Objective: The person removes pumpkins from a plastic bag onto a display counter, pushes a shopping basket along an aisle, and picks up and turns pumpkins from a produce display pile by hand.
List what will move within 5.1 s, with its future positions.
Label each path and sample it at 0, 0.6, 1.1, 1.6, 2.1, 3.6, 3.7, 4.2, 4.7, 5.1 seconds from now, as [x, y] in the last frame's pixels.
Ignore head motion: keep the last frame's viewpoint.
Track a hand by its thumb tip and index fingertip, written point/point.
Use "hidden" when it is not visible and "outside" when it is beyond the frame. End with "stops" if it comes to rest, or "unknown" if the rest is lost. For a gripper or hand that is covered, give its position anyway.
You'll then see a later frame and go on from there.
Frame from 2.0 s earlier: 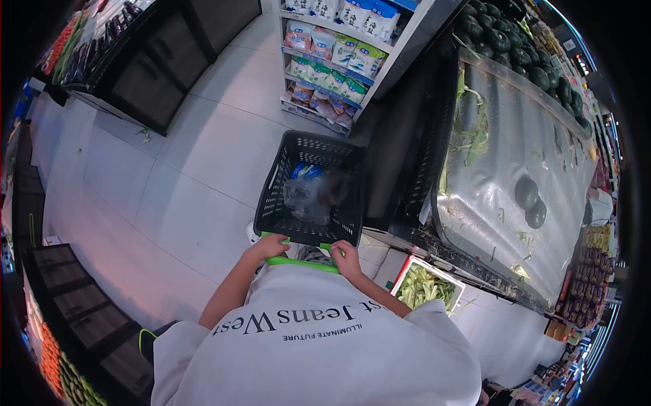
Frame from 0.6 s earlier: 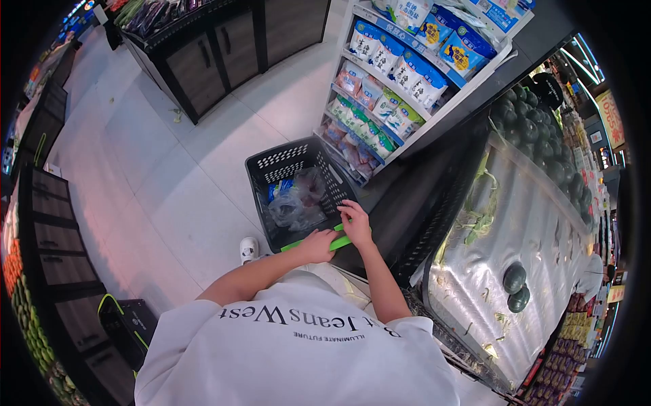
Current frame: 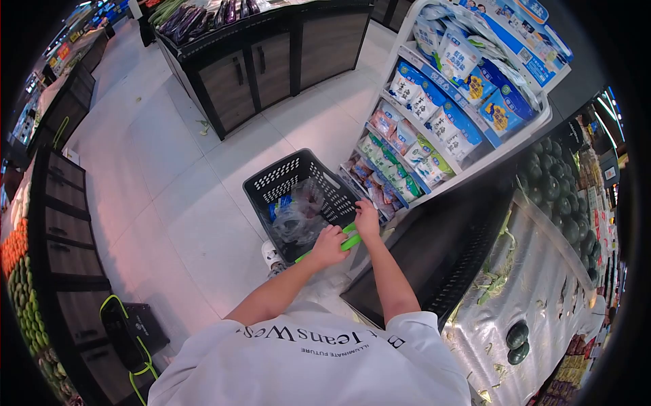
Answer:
black shopping basket with green handle: [301, 205] [276, 159] [278, 122] [291, 84] [313, 69] [366, 43] [371, 42] [388, 41] [401, 43] [411, 46]
left hand: [347, 249]/[345, 240] [306, 201]/[308, 191] [274, 154]/[278, 142] [268, 109]/[274, 102] [286, 84]/[294, 79] [349, 50]/[353, 49] [354, 48]/[359, 48] [372, 43]/[375, 44] [388, 43]/[391, 45] [397, 45]/[400, 46]
right hand: [358, 210]/[356, 204] [320, 174]/[324, 176] [299, 145]/[299, 144] [272, 108]/[279, 112] [294, 88]/[296, 88] [355, 54]/[359, 55] [359, 52]/[363, 54] [377, 47]/[380, 49] [391, 47]/[393, 49] [400, 47]/[402, 50]

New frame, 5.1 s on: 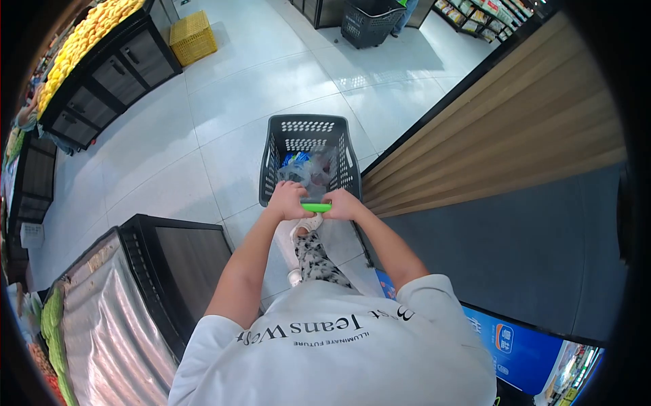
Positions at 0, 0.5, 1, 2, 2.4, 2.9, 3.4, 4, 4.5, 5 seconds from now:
black shopping basket with green handle: [308, 162] [305, 110] [323, 80] [395, 65] [408, 58] [421, 55] [432, 61] [440, 62] [448, 57] [454, 54]
left hand: [309, 215]/[304, 199] [290, 156]/[289, 143] [299, 106]/[301, 97] [377, 70]/[379, 68] [389, 60]/[390, 59] [405, 54]/[405, 53] [424, 62]/[425, 62] [434, 64]/[434, 64] [443, 58]/[442, 58] [450, 54]/[449, 54]
right hand: [325, 217]/[324, 205] [302, 160]/[302, 152] [311, 112]/[313, 109] [383, 76]/[386, 77] [394, 64]/[397, 66] [411, 59]/[411, 60] [427, 68]/[428, 69] [435, 70]/[437, 73] [444, 63]/[446, 65] [451, 59]/[453, 61]

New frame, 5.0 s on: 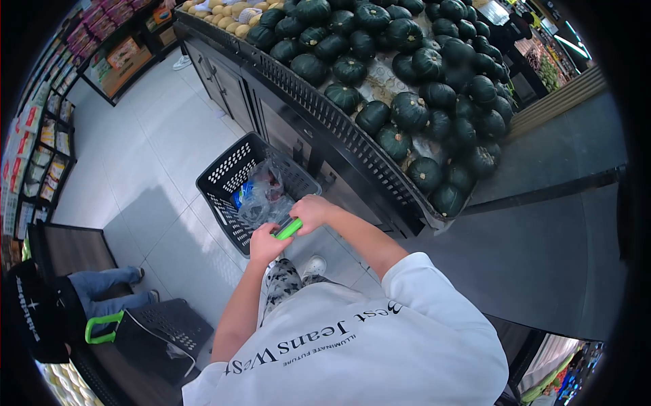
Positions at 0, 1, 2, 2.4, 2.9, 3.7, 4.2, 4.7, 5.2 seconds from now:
black shopping basket with green handle: [254, 193] [242, 169] [264, 154] stops
dark green pumpkin: [409, 67] [409, 67] [409, 67] [409, 67] [435, 100] [438, 105] [437, 108] [444, 108] [444, 118]
left hand: [290, 239]/[279, 230] [266, 218]/[260, 213] [435, 105]/[435, 83] [438, 104]/[423, 86] [442, 101]/[427, 91] [438, 107]/[432, 87] [437, 116]/[434, 83] [441, 119]/[446, 75] [448, 134]/[450, 82]
right hand: [301, 232]/[300, 220] [273, 209]/[274, 199] [449, 151]/[454, 138] [456, 127]/[462, 114] [445, 109]/[461, 92] [440, 118]/[467, 94] [440, 124]/[467, 99] [445, 121]/[476, 100] [439, 128]/[476, 112]

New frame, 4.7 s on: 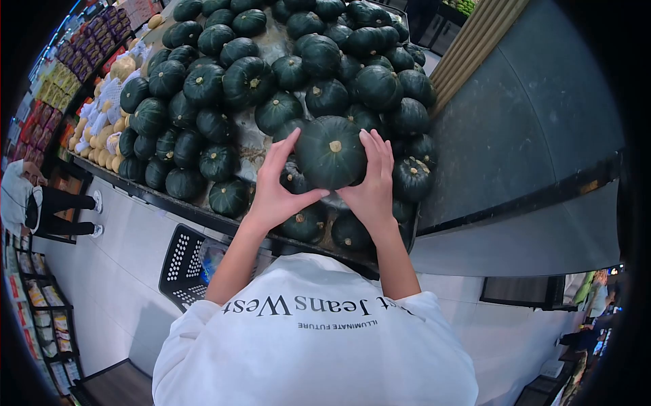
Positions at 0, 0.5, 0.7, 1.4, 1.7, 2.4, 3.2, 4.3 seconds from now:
dark green pumpkin: [331, 152] [334, 168] [335, 174] [340, 185] [339, 183] [232, 176] [242, 154] [249, 149]
left hand: [323, 191]/[300, 128] [338, 211]/[308, 141] [336, 215]/[310, 144] [337, 221]/[321, 160] [345, 224]/[320, 151] [256, 202]/[215, 151] [259, 179]/[211, 137] [261, 166]/[221, 138]
right hand: [335, 178]/[359, 134] [330, 196]/[367, 148] [333, 195]/[373, 160] [334, 206]/[376, 170] [341, 213]/[376, 167] [260, 186]/[242, 142] [255, 178]/[233, 127] [261, 164]/[240, 125]

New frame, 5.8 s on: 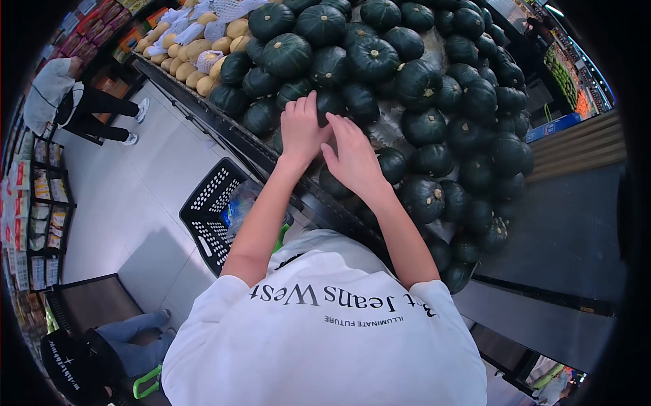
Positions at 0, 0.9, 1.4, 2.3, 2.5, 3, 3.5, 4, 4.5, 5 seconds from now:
dark green pumpkin: [324, 107] [322, 109] [323, 127] [372, 159] [372, 162] [363, 164] [363, 175] [362, 176] [354, 186] [370, 179]
left hand: [330, 121]/[313, 93] [329, 122]/[314, 94] [298, 117]/[309, 111] [337, 142]/[375, 147] [338, 146]/[373, 149] [321, 152]/[346, 137] [327, 162]/[345, 136] [327, 159]/[349, 136] [327, 151]/[369, 153] [345, 162]/[356, 141]
right hand: [327, 146]/[331, 116] [324, 139]/[330, 114] [333, 154]/[352, 109] [415, 155]/[398, 129] [403, 150]/[398, 127] [390, 156]/[389, 127] [411, 147]/[384, 129] [396, 151]/[393, 125] [387, 186]/[395, 138] [377, 178]/[405, 139]

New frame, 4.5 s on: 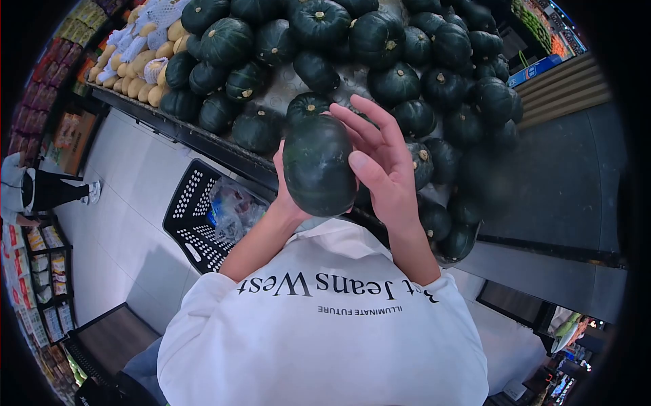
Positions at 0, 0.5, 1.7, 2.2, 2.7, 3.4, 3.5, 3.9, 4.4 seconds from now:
dark green pumpkin: [319, 165] [337, 153] [341, 150] [339, 160] [342, 147] [348, 147] [348, 147] [337, 163] [346, 162]
left hand: [283, 131]/[330, 123] [301, 140]/[312, 113] [358, 175]/[311, 116] [355, 175]/[321, 120] [299, 125]/[326, 114] [308, 139]/[311, 98] [313, 150]/[322, 103] [290, 139]/[333, 121] [289, 137]/[343, 126]
right hand: [353, 158]/[354, 98] [341, 150]/[368, 97] [372, 117]/[398, 83] [329, 169]/[312, 135] [361, 139]/[380, 86] [339, 166]/[378, 99] [341, 162]/[374, 102] [299, 198]/[304, 144] [340, 174]/[365, 116]

